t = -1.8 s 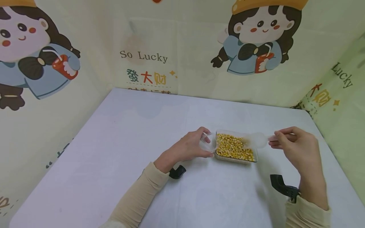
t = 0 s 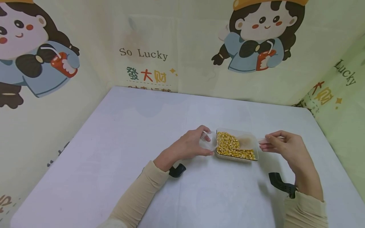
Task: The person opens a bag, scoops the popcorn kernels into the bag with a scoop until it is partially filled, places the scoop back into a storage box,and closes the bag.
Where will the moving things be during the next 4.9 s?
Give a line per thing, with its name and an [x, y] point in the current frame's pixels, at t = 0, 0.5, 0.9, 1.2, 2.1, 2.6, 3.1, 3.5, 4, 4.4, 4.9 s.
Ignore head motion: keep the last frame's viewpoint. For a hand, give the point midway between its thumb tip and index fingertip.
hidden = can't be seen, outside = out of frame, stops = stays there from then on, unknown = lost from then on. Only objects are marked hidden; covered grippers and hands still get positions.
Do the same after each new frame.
translucent plastic scoop: [245, 142] [244, 142] [240, 143] [239, 143] [239, 143] [236, 142] [234, 142] [236, 142] [239, 142] stops
right hand: [268, 137] [266, 138] [262, 138] [260, 139] [259, 139] [255, 138] [254, 137] [256, 138] [259, 139] [261, 139] [263, 138]

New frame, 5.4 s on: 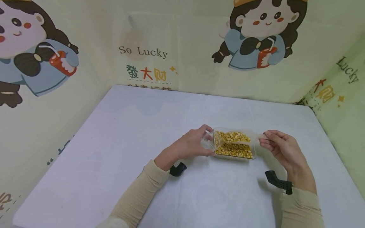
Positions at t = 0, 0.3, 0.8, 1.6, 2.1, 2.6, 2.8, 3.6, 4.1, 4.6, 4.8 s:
translucent plastic scoop: [242, 137] [242, 135] [237, 135] [232, 136] [231, 137] [230, 137] [229, 137] [236, 137] [246, 134] [254, 136] [255, 138]
right hand: [267, 134] [268, 133] [264, 131] [257, 131] [256, 131] [255, 131] [254, 132] [261, 131] [273, 130] [280, 132] [280, 133]

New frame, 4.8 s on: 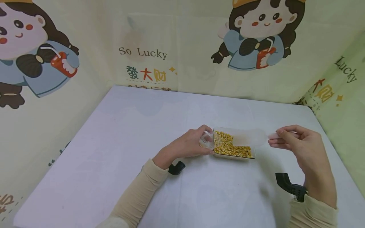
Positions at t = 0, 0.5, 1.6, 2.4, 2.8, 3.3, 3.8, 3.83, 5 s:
translucent plastic scoop: [254, 137] [257, 141] [258, 144] [248, 146] [244, 147] [237, 147] [234, 147] [234, 147] [239, 145]
right hand: [278, 133] [281, 134] [279, 135] [266, 139] [262, 141] [255, 143] [254, 141] [254, 141] [259, 140]

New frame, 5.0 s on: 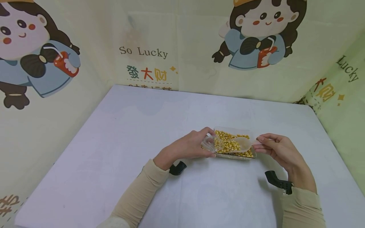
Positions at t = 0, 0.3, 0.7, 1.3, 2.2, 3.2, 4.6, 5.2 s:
translucent plastic scoop: [240, 144] [240, 144] [241, 143] [242, 141] [245, 135] [240, 135] [233, 136] [233, 135]
right hand: [260, 140] [261, 140] [262, 140] [265, 140] [271, 135] [266, 133] [258, 132] [258, 132]

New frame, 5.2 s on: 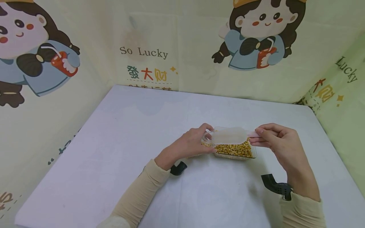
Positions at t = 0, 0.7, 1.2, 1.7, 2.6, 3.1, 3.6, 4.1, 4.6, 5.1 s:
translucent plastic scoop: [233, 136] [249, 134] [251, 136] [254, 137] [260, 139] [263, 139] [256, 140] [250, 141] [244, 141] [240, 140]
right hand: [258, 132] [277, 131] [277, 132] [276, 133] [283, 132] [285, 132] [276, 134] [268, 133] [265, 133] [260, 133]

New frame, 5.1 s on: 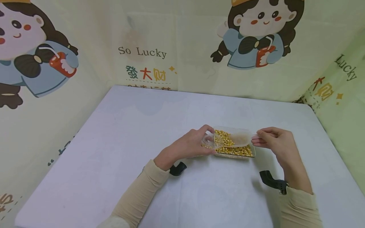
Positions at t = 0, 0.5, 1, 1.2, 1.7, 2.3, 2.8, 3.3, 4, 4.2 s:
right hand: [259, 133] [251, 132] [252, 133] [253, 134] [257, 134] [260, 133] [263, 131] [265, 129] [260, 130] [259, 130]

